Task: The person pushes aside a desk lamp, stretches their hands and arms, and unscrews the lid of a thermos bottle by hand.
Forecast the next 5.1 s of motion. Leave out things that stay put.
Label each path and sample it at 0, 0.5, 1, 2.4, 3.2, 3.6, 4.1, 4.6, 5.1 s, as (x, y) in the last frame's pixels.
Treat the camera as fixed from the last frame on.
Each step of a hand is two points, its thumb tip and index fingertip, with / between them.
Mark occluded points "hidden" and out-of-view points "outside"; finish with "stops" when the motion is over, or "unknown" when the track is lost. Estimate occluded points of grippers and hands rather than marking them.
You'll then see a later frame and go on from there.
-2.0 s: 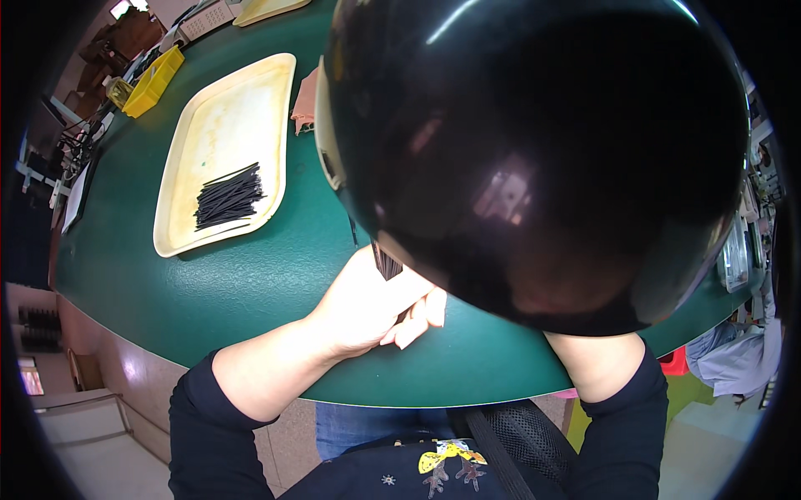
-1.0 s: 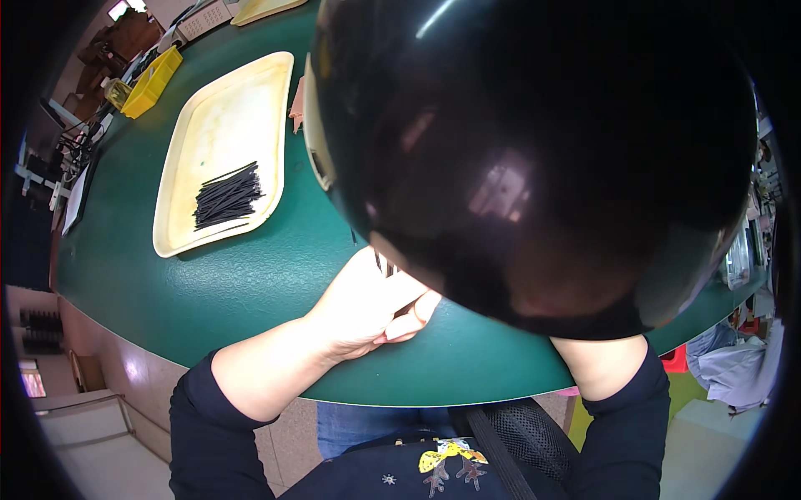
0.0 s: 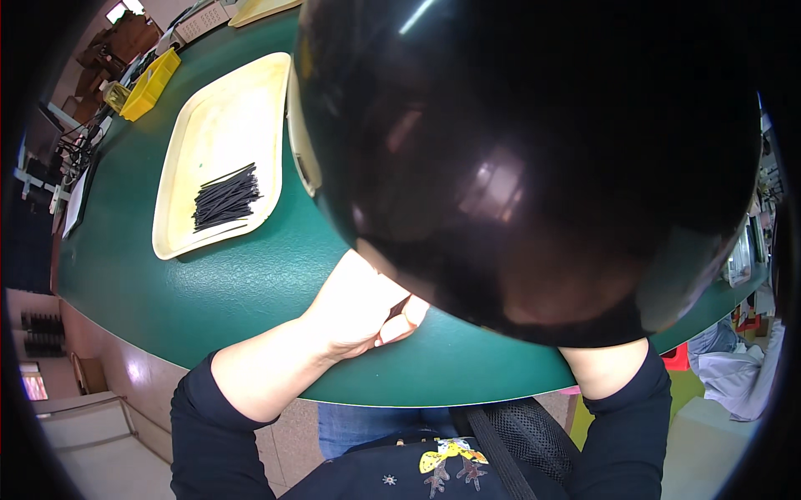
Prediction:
left hand: (412, 288)/(395, 317) (416, 298)/(409, 325) (412, 283)/(388, 317) (420, 289)/(431, 314) (414, 303)/(366, 313) (415, 306)/(412, 277) (405, 297)/(404, 306) (407, 300)/(407, 287) (400, 293)/(393, 306)

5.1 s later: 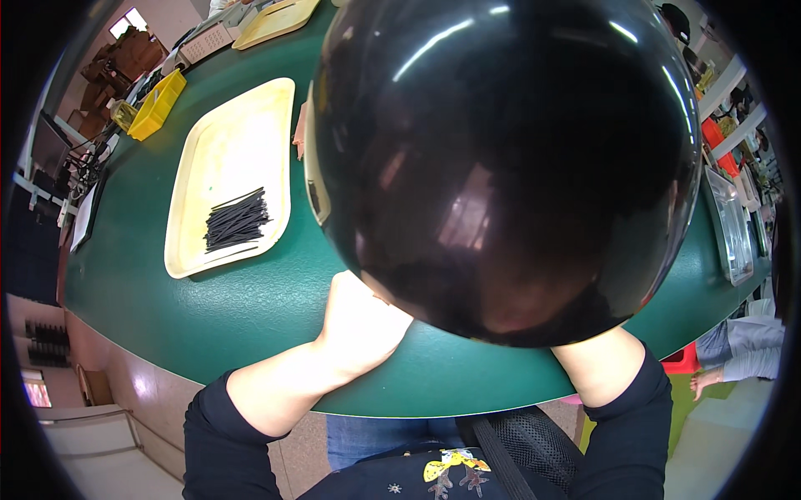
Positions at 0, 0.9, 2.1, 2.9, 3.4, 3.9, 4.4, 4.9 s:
bundle of thin black sticks: hidden hidden hidden (380, 274) (417, 306) hidden hidden hidden
left hand: (406, 309)/(400, 321) (420, 303)/(422, 308) (428, 300)/(433, 321) (425, 291)/(423, 327) (464, 320)/(452, 350) (426, 304)/(413, 324) (425, 303)/(415, 326) (425, 292)/(420, 321)
right hand: (456, 280)/(472, 183) (455, 266)/(472, 176) (471, 257)/(483, 173) (480, 235)/(487, 157) (487, 215)/(493, 140) (504, 213)/(505, 142) (506, 213)/(504, 147) (499, 213)/(495, 156)

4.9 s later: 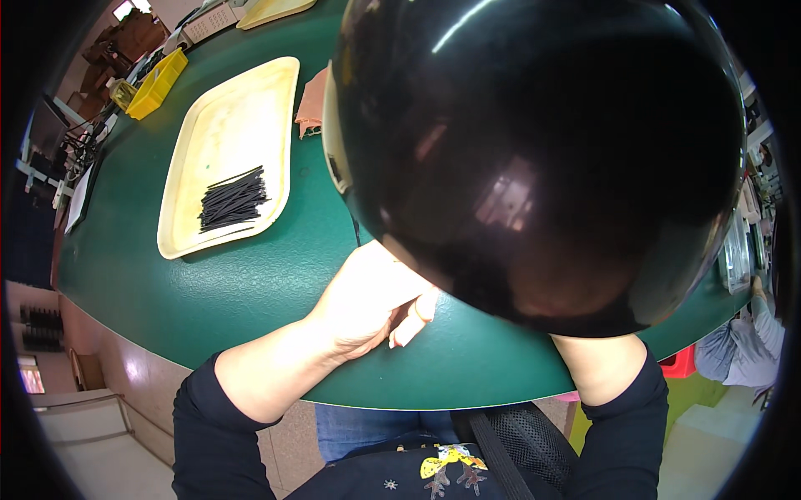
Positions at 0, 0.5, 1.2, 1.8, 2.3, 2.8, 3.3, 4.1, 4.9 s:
bundle of thin black sticks: hidden hidden hidden hidden (422, 326) (414, 318) (534, 249) (225, 192) (240, 188)
mauve cloth: hidden hidden hidden hidden hidden hidden (423, 91) (423, 91) (389, 86)
left hand: (429, 279)/(423, 309) (426, 285)/(425, 315) (431, 282)/(429, 308) (423, 279)/(427, 308) (429, 296)/(438, 291) (419, 294)/(425, 304) (508, 363)/(488, 351) (506, 371)/(492, 352) (499, 364)/(486, 345)
right hand: (514, 199)/(510, 141) (519, 202)/(511, 146) (531, 189)/(516, 145) (526, 192)/(509, 151) (534, 198)/(516, 160) (526, 196)/(505, 165) (535, 236)/(514, 225) (236, 206)/(250, 147) (412, 65)/(415, 64)

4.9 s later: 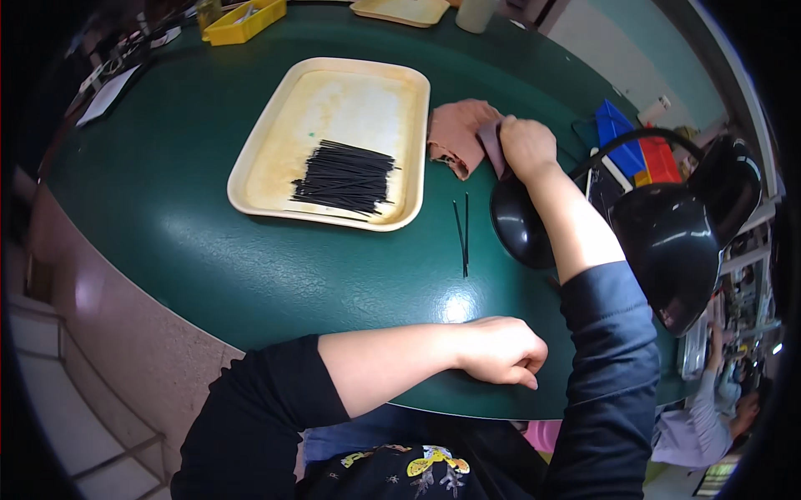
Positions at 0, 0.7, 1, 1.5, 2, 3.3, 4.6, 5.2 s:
mauve cloth: (493, 145) (494, 126) hidden hidden hidden (497, 140) stops
left hand: (533, 387)/(523, 373) (523, 377)/(520, 365) (513, 364)/(513, 356) (503, 331)/(499, 329) (485, 357)/(511, 306) (538, 431)/(551, 414) (619, 441)/(628, 438) (550, 493)/(559, 478)
right hand: (512, 134)/(512, 133) (518, 197)/(511, 160) (543, 400)/(562, 357) (530, 393)/(551, 355) (533, 396)/(551, 362) outside unknown

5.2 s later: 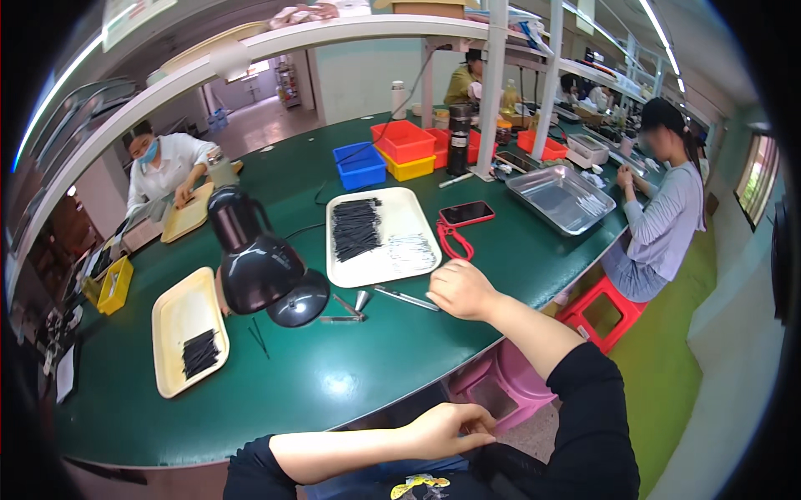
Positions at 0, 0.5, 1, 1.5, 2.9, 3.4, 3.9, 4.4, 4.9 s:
black thermos bottle: (458, 140) (458, 140) (459, 142) (468, 129) (513, 278) (515, 313) (511, 384) (550, 359) (539, 332)
round thermos lid: (459, 112) (459, 112) (460, 114) (469, 102) (530, 235) (541, 287) (513, 328) (414, 339) (411, 330)
left hand: (491, 446)/(497, 428) (498, 373)/(488, 373) (488, 363)/(498, 367) (499, 348)/(503, 346) (478, 291)/(465, 218) (540, 325)/(547, 243) (517, 293)/(527, 296) (382, 311)/(434, 343) (376, 307)/(429, 332)
right hand: (432, 298)/(434, 286) (476, 206)/(482, 187) (450, 138)/(477, 128) (459, 127)/(478, 121) (494, 292)/(518, 252) (488, 339)/(509, 293) (500, 399)/(521, 345) (493, 411)/(532, 327) (493, 383)/(512, 329)

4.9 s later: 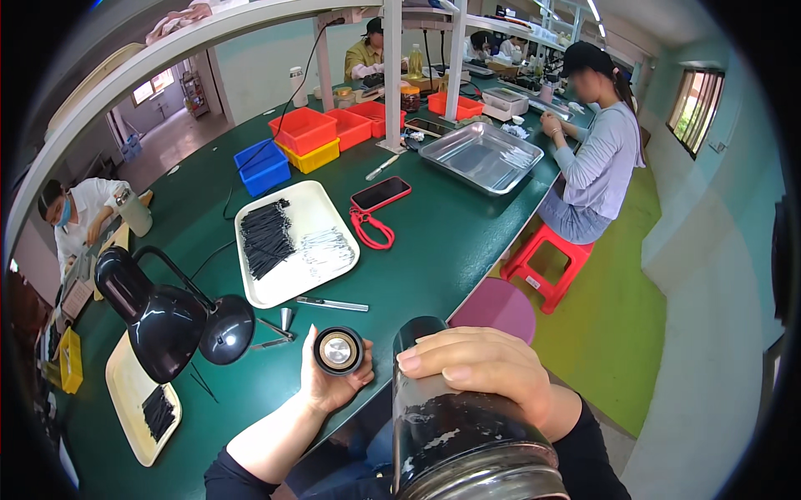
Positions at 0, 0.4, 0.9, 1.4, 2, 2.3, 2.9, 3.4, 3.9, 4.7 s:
black thermos bottle: (453, 419) (451, 413) (420, 390) (370, 380) (330, 393) (331, 403) (324, 443) (319, 443) (299, 444) (259, 442)
round thermos lid: (338, 350) (329, 354) (324, 350) (334, 346) (350, 337) (323, 343) (324, 342) (321, 338) (336, 332) (323, 332)
left hand: (302, 323)/(364, 337) (291, 331)/(354, 338) (295, 331)/(353, 335) (306, 329)/(360, 333) (321, 321)/(359, 319) (301, 323)/(349, 325) (295, 325)/(338, 324) (293, 322)/(338, 322) (304, 315)/(350, 318) (298, 321)/(344, 320)
right hand: (430, 419)/(436, 365) (436, 415)/(439, 369) (408, 389)/(412, 341) (348, 422)/(332, 341) (321, 423)/(306, 367) (315, 429)/(298, 366) (317, 453)/(293, 375) (311, 434)/(289, 389) (297, 453)/(269, 397) (256, 453)/(222, 393)

